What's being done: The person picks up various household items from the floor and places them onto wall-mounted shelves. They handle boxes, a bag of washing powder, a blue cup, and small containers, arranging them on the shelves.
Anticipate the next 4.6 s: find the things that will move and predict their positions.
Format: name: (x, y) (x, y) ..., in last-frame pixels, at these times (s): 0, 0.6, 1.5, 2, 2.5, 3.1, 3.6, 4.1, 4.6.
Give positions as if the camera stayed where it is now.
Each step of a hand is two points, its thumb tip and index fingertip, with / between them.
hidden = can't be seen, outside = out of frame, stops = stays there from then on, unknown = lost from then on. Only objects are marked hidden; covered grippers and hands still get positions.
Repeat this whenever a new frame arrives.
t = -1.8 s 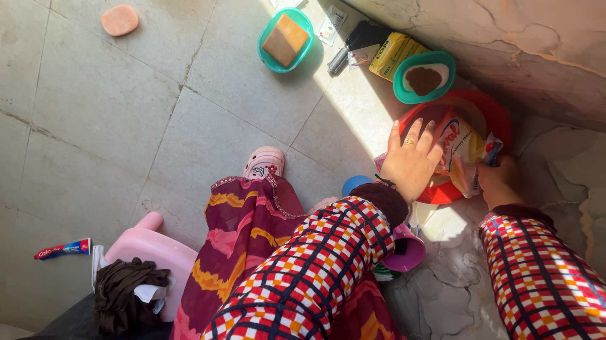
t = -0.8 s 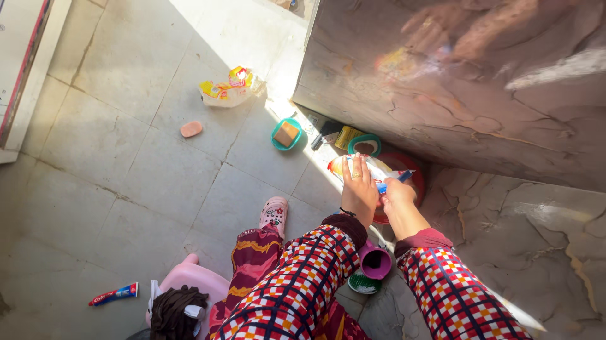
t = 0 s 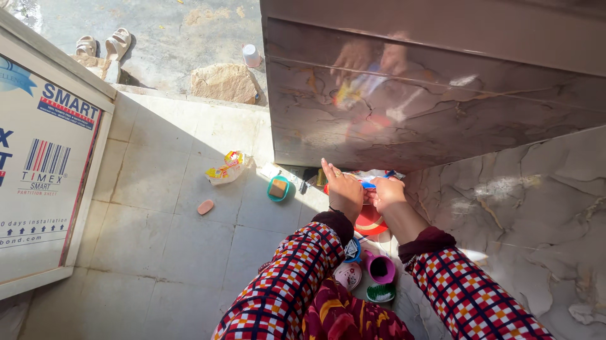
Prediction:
Oswal washing powder bag: (367, 184) (388, 184) (466, 174) (558, 164) outside outside outside hidden hidden
left hand: (356, 187)/(344, 179) (377, 182)/(371, 185) (456, 140)/(450, 141) (579, 61)/(584, 55) outside outside unknown
right hand: (373, 182)/(374, 180) (394, 173)/(391, 175) (499, 160)/(506, 155) outside/(602, 137) outside outside outside unknown

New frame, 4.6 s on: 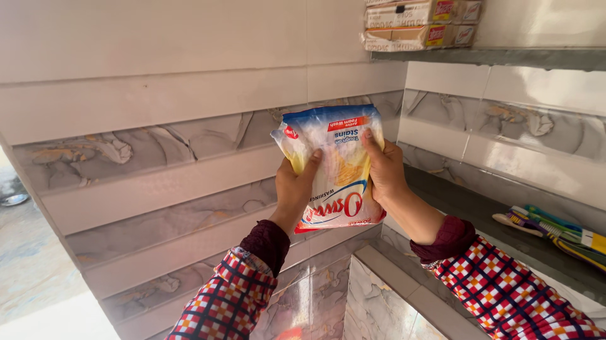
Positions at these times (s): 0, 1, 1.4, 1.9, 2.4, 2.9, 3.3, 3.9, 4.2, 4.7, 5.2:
Oswal washing powder bag: (335, 168) (382, 103) (386, 79) (397, 58) (391, 68) (412, 98) (402, 100) (458, 12) outside outside outside
left hand: (316, 153)/(311, 156) (341, 65)/(347, 90) (340, 45)/(350, 71) (347, 30)/(360, 60) (343, 31)/(353, 57) (369, 45)/(374, 80) (358, 41)/(361, 74) outside outside outside outside
right hand: (369, 133)/(356, 139) (387, 142)/(391, 119) (453, 121)/(411, 111) (336, 183)/(333, 187) (438, 118)/(424, 133) (461, 58)/(462, 59) (425, 101)/(433, 67) (472, 40)/outside outside outside outside

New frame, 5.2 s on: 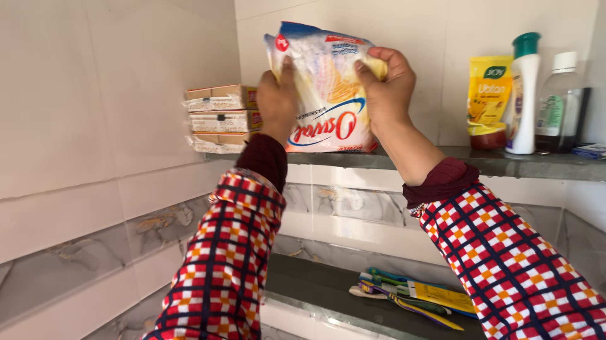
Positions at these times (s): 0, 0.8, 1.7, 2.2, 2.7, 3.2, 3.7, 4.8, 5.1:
Oswal washing powder bag: (326, 91) (328, 115) stops
left hand: (284, 60)/(286, 84) (279, 82)/(281, 73) (318, 122)/(305, 108) (319, 129)/(306, 112) (320, 131)/(303, 118) (319, 138)/(303, 121) (313, 138)/(302, 121) stops
right hand: (356, 65)/(367, 53) (364, 75)/(371, 74) (344, 136)/(354, 100) (338, 128)/(349, 112) (338, 130)/(352, 120) (338, 130)/(352, 121) (334, 131)/(353, 129) stops

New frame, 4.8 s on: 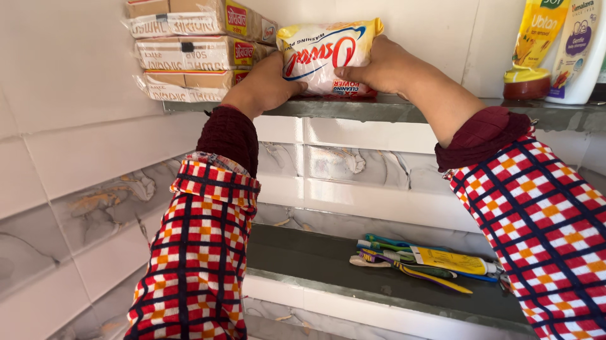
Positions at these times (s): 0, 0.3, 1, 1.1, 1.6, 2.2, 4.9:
left hand: (304, 88)/(289, 67) (304, 89)/(291, 67) (311, 91)/(293, 65) (311, 91)/(292, 62) (310, 89)/(285, 52) (309, 50)/(300, 52) unknown
right hand: (339, 77)/(356, 75) (339, 78)/(358, 72) (344, 80)/(365, 72) (345, 81)/(372, 71) (344, 81)/(379, 66) (367, 39)/(374, 47) unknown

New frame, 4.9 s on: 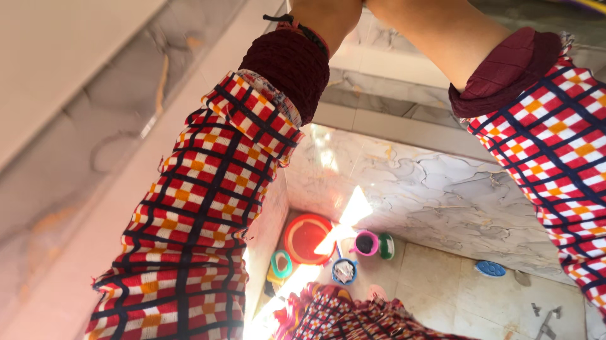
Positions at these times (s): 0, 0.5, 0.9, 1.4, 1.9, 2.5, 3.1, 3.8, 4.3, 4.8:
blue plastic mug holding sachets: (344, 271) (344, 271) (344, 271) (344, 271) (344, 271) (344, 271) (344, 271) (333, 277) (335, 261) (337, 243)

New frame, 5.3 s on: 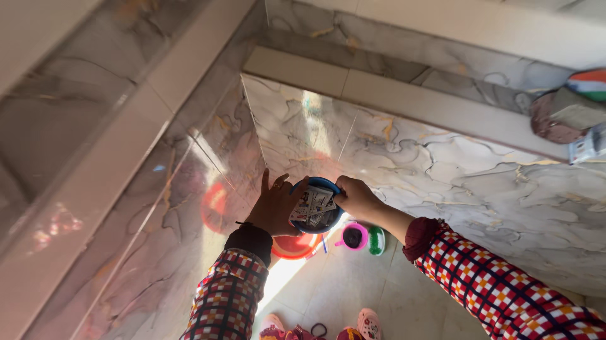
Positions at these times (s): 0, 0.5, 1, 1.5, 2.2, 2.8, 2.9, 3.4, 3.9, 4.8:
blue plastic mug holding sachets: (315, 206) (313, 147) outside hidden hidden hidden hidden hidden hidden outside
left hand: (300, 234)/(307, 177) (283, 184)/(301, 118) (340, 36)/outside unknown
right hand: (337, 198)/(338, 193) (340, 125)/(339, 121) outside unknown

